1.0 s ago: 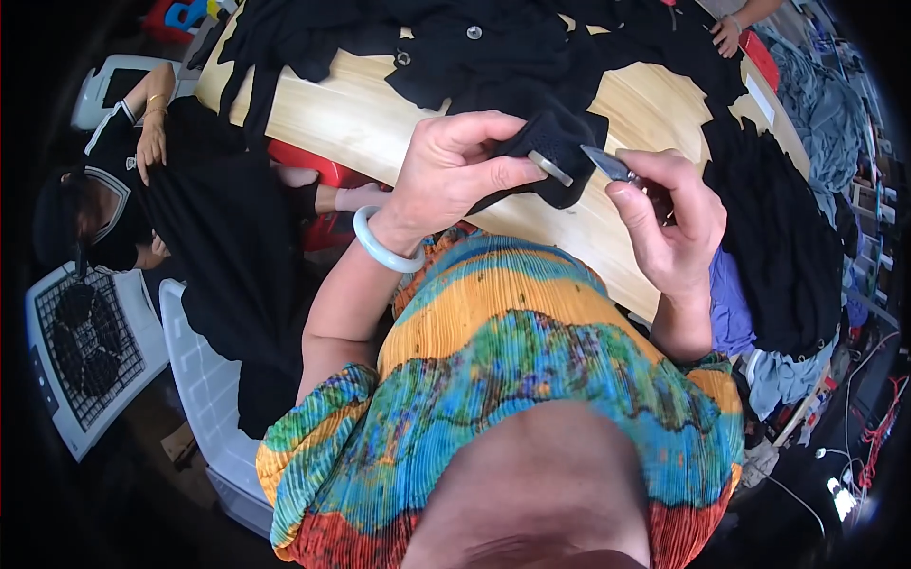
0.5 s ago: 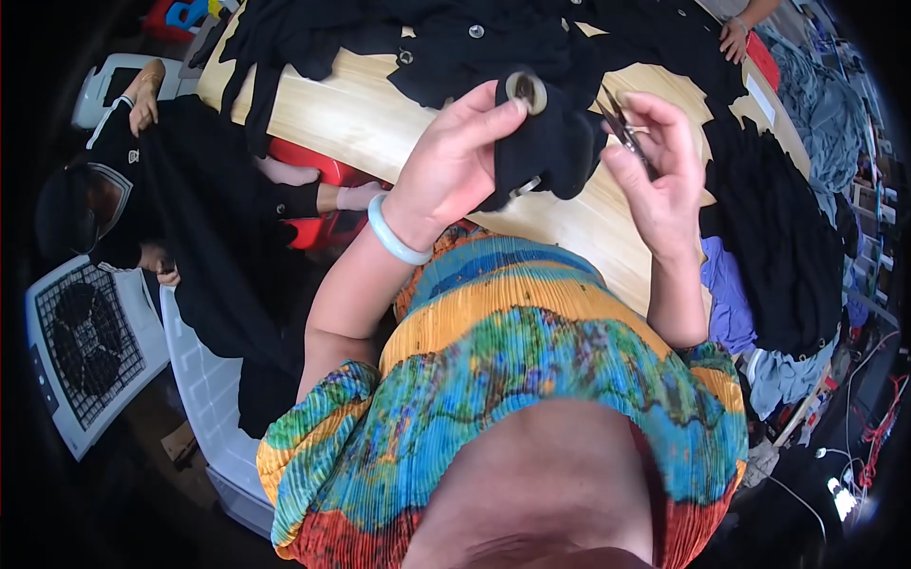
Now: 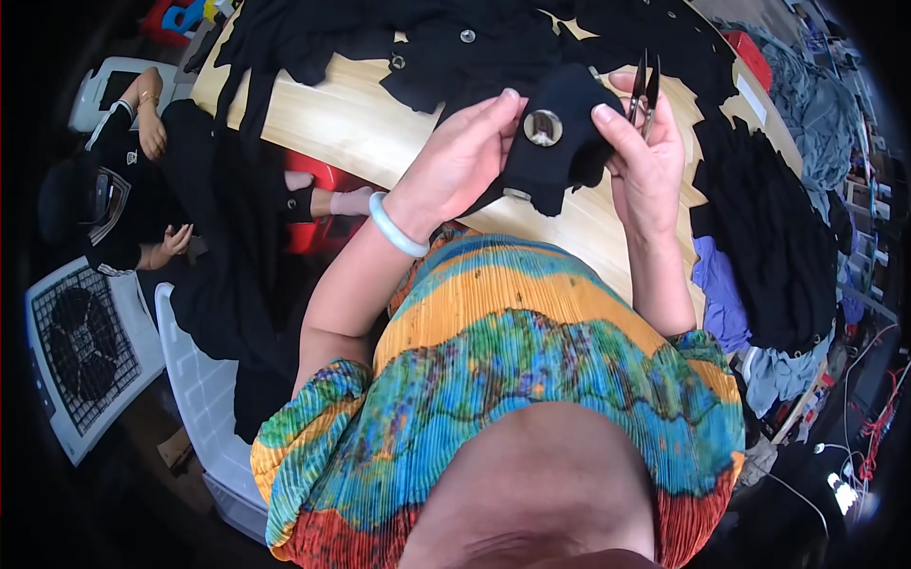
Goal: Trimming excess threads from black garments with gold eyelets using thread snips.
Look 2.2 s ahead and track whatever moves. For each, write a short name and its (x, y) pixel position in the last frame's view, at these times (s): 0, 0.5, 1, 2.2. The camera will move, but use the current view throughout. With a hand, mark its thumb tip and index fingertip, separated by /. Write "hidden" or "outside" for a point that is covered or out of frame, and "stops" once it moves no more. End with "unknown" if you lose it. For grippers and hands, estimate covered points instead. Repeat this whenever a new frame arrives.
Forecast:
black garment with round buttons: (558, 139) (564, 160) (543, 165) (600, 121)
black thread snips: (643, 97) (646, 93) (629, 139) (672, 174)
left hand: (510, 90)/(546, 97) (530, 126)/(552, 119) (499, 133)/(540, 115) (572, 66)/(591, 62)
right hand: (598, 111)/(613, 81) (605, 105)/(618, 82) (579, 149)/(611, 104) (641, 113)/(656, 77)

